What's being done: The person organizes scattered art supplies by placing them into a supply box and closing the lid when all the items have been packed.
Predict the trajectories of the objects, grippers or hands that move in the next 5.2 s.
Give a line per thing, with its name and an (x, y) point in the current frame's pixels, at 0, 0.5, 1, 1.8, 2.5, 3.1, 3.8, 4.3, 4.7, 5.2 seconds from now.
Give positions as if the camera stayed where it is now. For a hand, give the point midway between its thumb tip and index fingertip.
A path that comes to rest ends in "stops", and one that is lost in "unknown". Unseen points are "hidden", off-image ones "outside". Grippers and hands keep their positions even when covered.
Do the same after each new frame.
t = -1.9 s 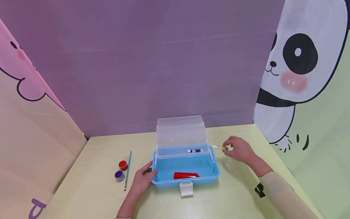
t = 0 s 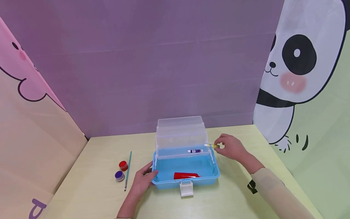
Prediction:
yellow paint tube: (212, 146) (211, 146) (208, 145) (203, 145) (201, 145) (198, 145) (196, 145) (196, 146) (194, 148) (194, 148)
right hand: (209, 147) (208, 147) (205, 146) (200, 146) (198, 147) (195, 146) (194, 146) (194, 147) (193, 143) (198, 144)

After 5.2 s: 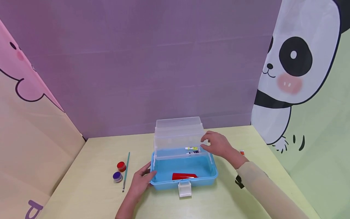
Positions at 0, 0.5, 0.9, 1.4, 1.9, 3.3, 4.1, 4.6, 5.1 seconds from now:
right hand: (196, 144) (205, 146) (212, 146) (219, 148) (225, 150) (239, 153) (236, 154) (236, 156) (235, 159)

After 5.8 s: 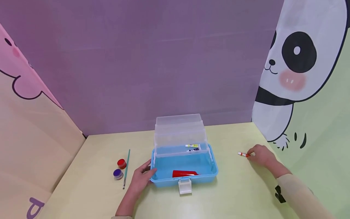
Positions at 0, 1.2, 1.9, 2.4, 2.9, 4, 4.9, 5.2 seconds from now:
small orange-red paint tube: (244, 155) (239, 151) (228, 142) (225, 140) (221, 139) (213, 141) (209, 139) (206, 140)
right hand: (241, 156) (236, 152) (225, 144) (222, 142) (218, 141) (210, 142) (205, 141) (203, 141)

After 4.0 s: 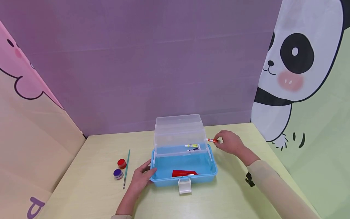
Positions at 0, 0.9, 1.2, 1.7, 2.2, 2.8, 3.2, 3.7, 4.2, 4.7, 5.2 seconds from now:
small orange-red paint tube: (213, 141) (208, 139) (205, 140) (203, 139) (200, 138) (196, 138) (194, 137) (192, 137) (192, 136) (197, 143) (197, 143)
right hand: (210, 142) (205, 141) (203, 141) (200, 141) (198, 140) (194, 140) (191, 139) (190, 139) (190, 138) (193, 139) (196, 139)

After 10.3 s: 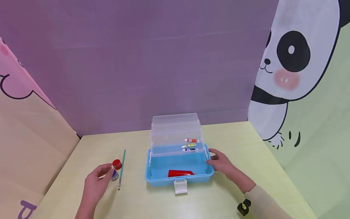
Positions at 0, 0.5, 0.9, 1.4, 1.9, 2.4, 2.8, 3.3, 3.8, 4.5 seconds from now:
purple-lidded paint jar: (114, 175) (114, 175) (114, 175) (114, 175) (114, 175) (113, 174) (114, 175) (111, 175) (108, 165) (117, 155)
left hand: (110, 165) (100, 171) (100, 173) (103, 173) (108, 172) (111, 172) (111, 172) (109, 173) (107, 163) (114, 153)

